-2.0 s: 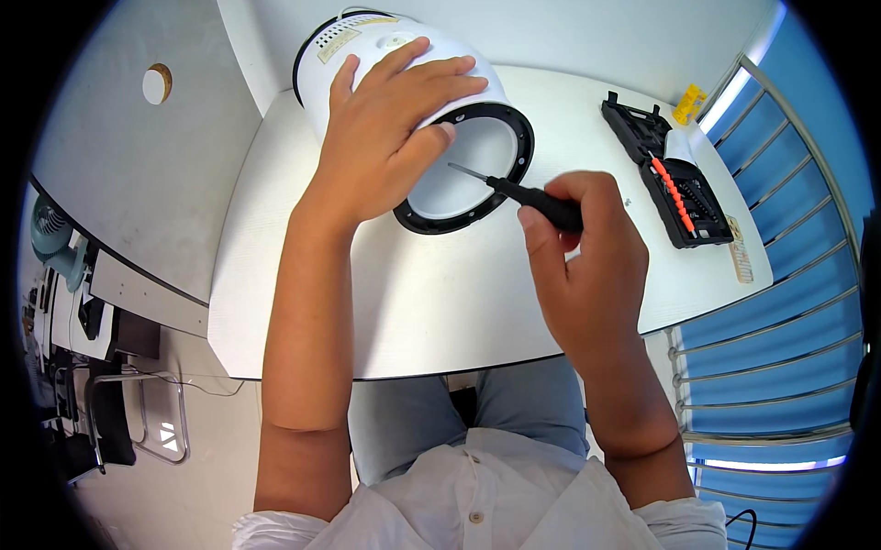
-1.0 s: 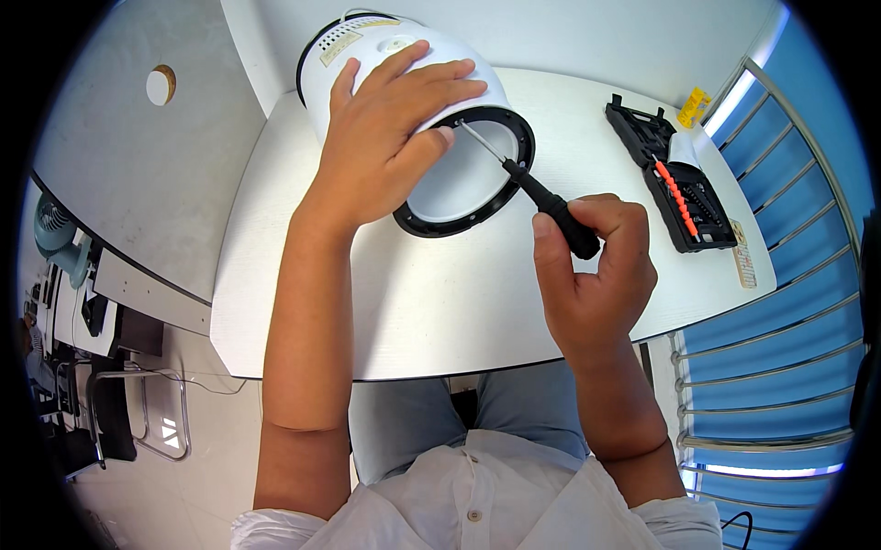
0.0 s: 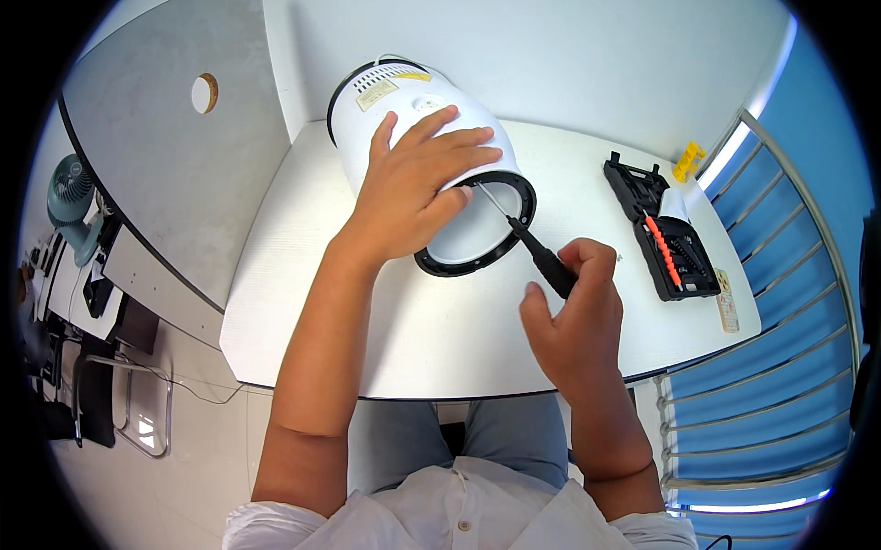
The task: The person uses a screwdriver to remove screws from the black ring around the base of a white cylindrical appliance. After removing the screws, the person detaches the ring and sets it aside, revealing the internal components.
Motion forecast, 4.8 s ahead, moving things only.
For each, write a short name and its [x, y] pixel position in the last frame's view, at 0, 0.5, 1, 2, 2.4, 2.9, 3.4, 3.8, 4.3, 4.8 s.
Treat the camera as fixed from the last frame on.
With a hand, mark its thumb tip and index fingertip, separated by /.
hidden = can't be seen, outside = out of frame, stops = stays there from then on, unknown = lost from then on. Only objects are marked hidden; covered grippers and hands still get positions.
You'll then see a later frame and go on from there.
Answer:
black-handled screwdriver: [531, 245] [524, 233] [514, 220] [629, 217] [571, 261] stops
white cylindrical appliance with black ring: [429, 162] [434, 160] [439, 163] [449, 163] [464, 163] [472, 169] [469, 171] [468, 171] [466, 171] hidden
left hand: [456, 196]/[489, 160] [449, 197]/[488, 160] [446, 191]/[484, 154] [443, 187]/[484, 151] [452, 182]/[487, 152] [459, 180]/[491, 151] [465, 184]/[487, 149] stops
right hand: [528, 273]/[561, 251] [522, 258]/[556, 245] [508, 252]/[549, 254] [631, 237]/[624, 236] [571, 275]/[584, 266] [562, 276]/[576, 268] [564, 274]/[579, 266] [569, 270]/[581, 261] [564, 277]/[576, 265] [571, 287]/[593, 265]

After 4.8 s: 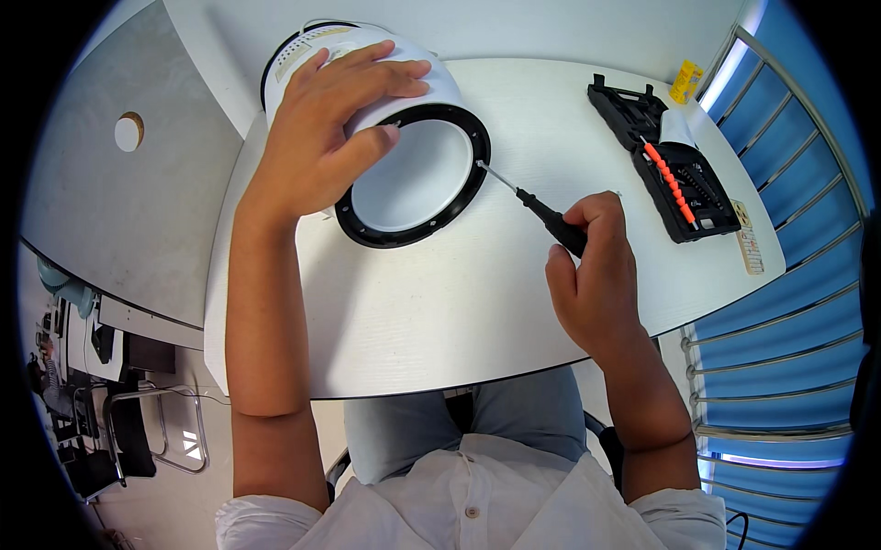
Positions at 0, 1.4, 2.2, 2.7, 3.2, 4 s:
right hand: [552, 244]/[573, 214] [545, 224]/[563, 207] [538, 214]/[553, 212] [537, 229]/[555, 206] [544, 202]/[543, 206] [525, 209]/[535, 204]

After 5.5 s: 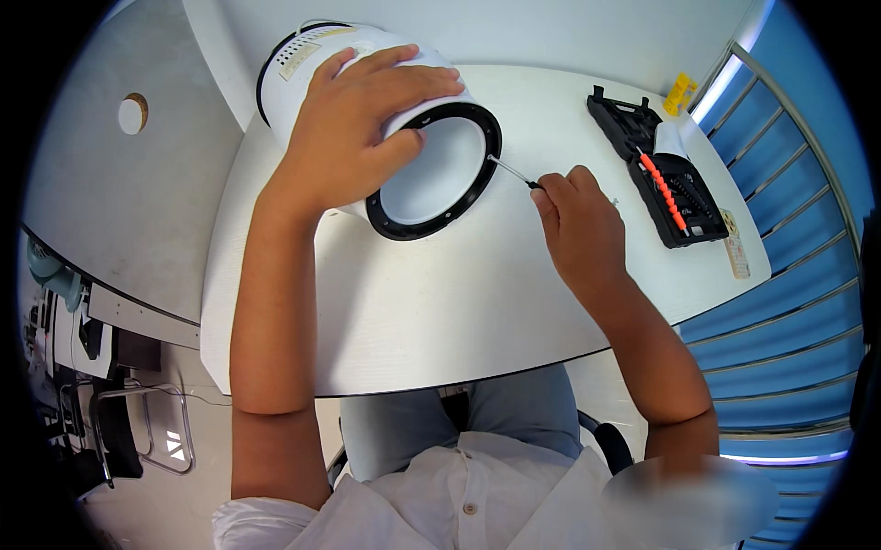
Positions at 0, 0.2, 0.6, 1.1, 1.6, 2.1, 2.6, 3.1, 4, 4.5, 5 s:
black-handled screwdriver: [533, 186] [540, 197] [528, 207] [539, 191] [533, 189] [538, 194] [537, 205] [633, 178] [623, 189] [601, 192] [420, 263]
right hand: [536, 200]/[551, 201] [533, 206]/[550, 200] [529, 200]/[526, 220] [540, 198]/[554, 193] [535, 196]/[538, 200] [528, 201]/[537, 184] [533, 193]/[530, 204] [626, 184]/[629, 183] [617, 192]/[621, 194] [577, 185]/[577, 179] [411, 247]/[400, 241]

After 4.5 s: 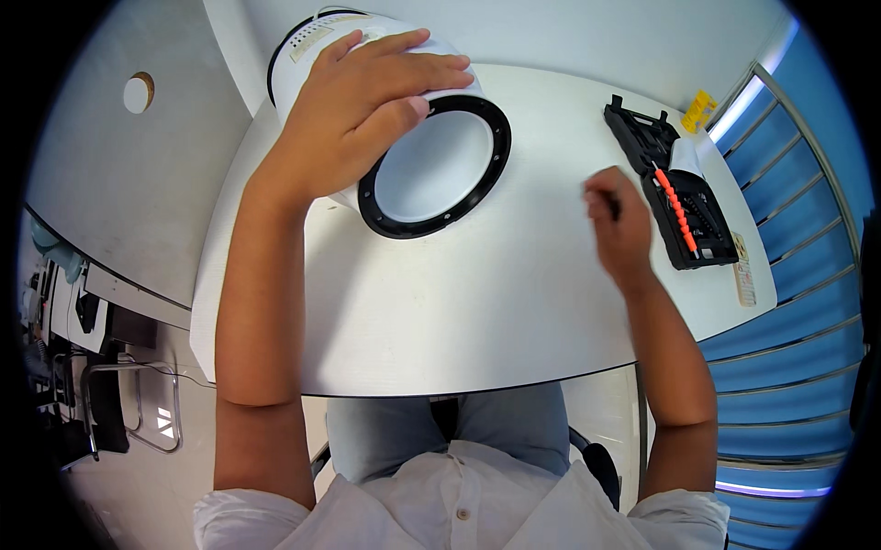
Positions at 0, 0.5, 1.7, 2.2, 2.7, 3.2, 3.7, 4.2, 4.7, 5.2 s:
black-handled screwdriver: [611, 203] [412, 265] [420, 233] [423, 223] [490, 233] [461, 251] [446, 280] [432, 290] [429, 282] [424, 280]
white cylindrical appliance with black ring: [391, 117] [366, 108] [362, 111] [363, 110] [367, 122] [371, 114] [369, 118] stops
left hand: [414, 105]/[453, 82] [412, 105]/[456, 88] [421, 104]/[460, 85] [416, 105]/[456, 85] [419, 100]/[450, 86] [416, 100]/[454, 84] [426, 96]/[454, 83] [422, 101]/[462, 83] [432, 96]/[455, 88] unknown
right hand: [587, 194]/[587, 188] [405, 247]/[393, 240] [397, 227]/[405, 217] [399, 234]/[404, 215] [452, 238]/[454, 233] [457, 260]/[457, 256] [450, 284]/[446, 278] [429, 296]/[426, 287] [444, 278]/[423, 275] [432, 279]/[417, 276]

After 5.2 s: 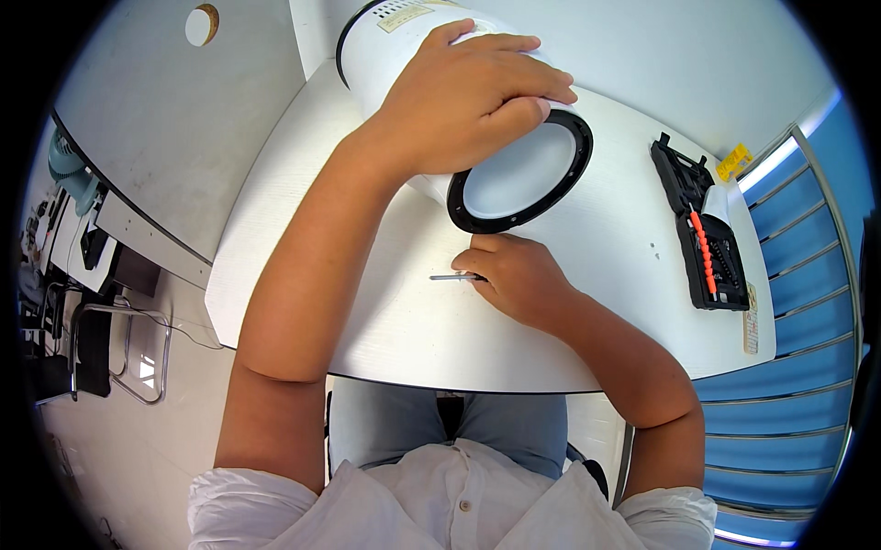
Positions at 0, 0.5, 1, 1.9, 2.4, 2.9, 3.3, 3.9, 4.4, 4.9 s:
black-handled screwdriver: [471, 276] [467, 281] [469, 278] [459, 303] [461, 302] [499, 252] [490, 244] [482, 250] [483, 245] [503, 233]
right hand: [479, 277]/[465, 271] [479, 283]/[465, 276] [479, 284]/[473, 277] [469, 289]/[469, 286] [470, 292]/[468, 285] [483, 221]/[487, 221] [476, 214]/[481, 215] [476, 216]/[475, 216] [474, 218]/[474, 216] [480, 220]/[482, 212]

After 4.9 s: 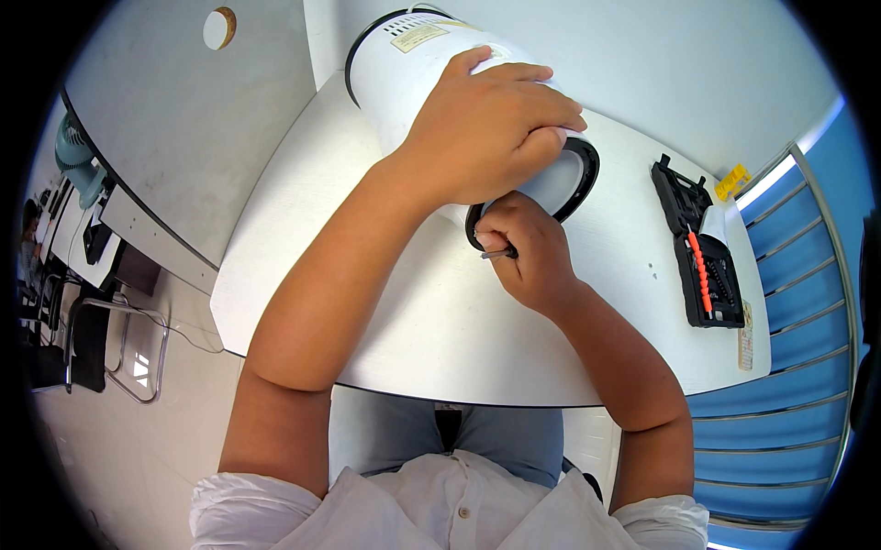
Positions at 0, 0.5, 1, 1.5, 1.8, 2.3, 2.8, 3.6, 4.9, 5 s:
black-handled screwdriver: [507, 252] [536, 280] [661, 253] [651, 253] [540, 287] [539, 233] [529, 226] [508, 214] [507, 219] [503, 221]
white cylindrical appliance with black ring: [469, 124] [494, 126] [505, 129] [490, 125] [482, 123] [465, 121] [467, 123] [488, 127] [492, 126] [496, 125]
left hand: [541, 133]/[566, 125] [542, 134]/[571, 128] [523, 127]/[553, 121] [530, 131]/[559, 123] [536, 128]/[559, 125] [546, 131]/[564, 131] [544, 129]/[562, 128] [536, 120]/[560, 122] stops
right hand: [485, 239]/[487, 232] [508, 240]/[514, 236] [650, 263]/[652, 264] [644, 254]/[643, 250] [522, 253]/[513, 245] [494, 216]/[492, 215] [483, 211]/[493, 206] [467, 208]/[484, 203] [459, 213]/[480, 206] [457, 212]/[478, 204]

